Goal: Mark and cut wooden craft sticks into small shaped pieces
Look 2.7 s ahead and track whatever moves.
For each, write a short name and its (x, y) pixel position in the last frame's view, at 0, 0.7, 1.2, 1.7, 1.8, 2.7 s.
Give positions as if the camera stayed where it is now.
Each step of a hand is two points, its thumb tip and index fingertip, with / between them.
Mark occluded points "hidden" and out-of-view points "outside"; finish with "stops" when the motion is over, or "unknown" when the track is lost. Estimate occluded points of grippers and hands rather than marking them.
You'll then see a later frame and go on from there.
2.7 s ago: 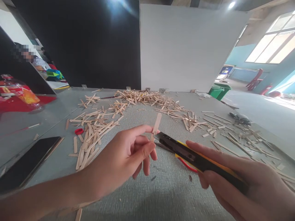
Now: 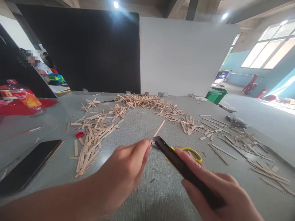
yellow and black utility knife: (187, 172) (176, 176) (179, 175) (179, 159) (177, 158) (194, 147)
wooden craft stick: (153, 138) (149, 138) (152, 141) (150, 137) (150, 136) (144, 127)
left hand: (147, 150)/(152, 158) (144, 149)/(150, 157) (145, 152)/(152, 155) (146, 143)/(143, 155) (147, 141)/(145, 153) (147, 128)/(135, 137)
right hand: (186, 177)/(175, 150) (178, 184)/(169, 153) (178, 186)/(167, 156) (176, 161)/(169, 147) (173, 162)/(167, 147) (194, 149)/(188, 147)

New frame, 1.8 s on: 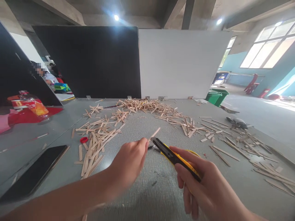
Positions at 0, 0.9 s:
yellow and black utility knife: (176, 159) (194, 148)
wooden craft stick: (150, 139) (145, 130)
left hand: (148, 143)/(146, 155) (147, 131)/(137, 140)
right hand: (172, 163)/(167, 149) (195, 151)/(188, 149)

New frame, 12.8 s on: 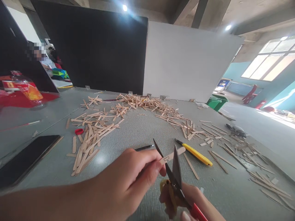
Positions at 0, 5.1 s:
wooden craft stick: (166, 159) (147, 132)
left hand: (163, 161)/(160, 182) (150, 132)/(133, 157)

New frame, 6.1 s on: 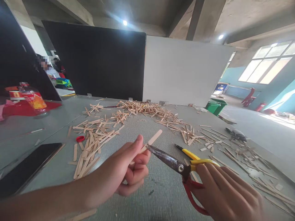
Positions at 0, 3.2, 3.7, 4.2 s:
red and yellow handled scissors: (183, 169) hidden hidden (183, 178)
wooden craft stick: (147, 145) (152, 140) (152, 140) (149, 141)
left hand: (149, 135)/(133, 166) (150, 145)/(147, 169) (150, 144)/(147, 169) (151, 139)/(152, 157)

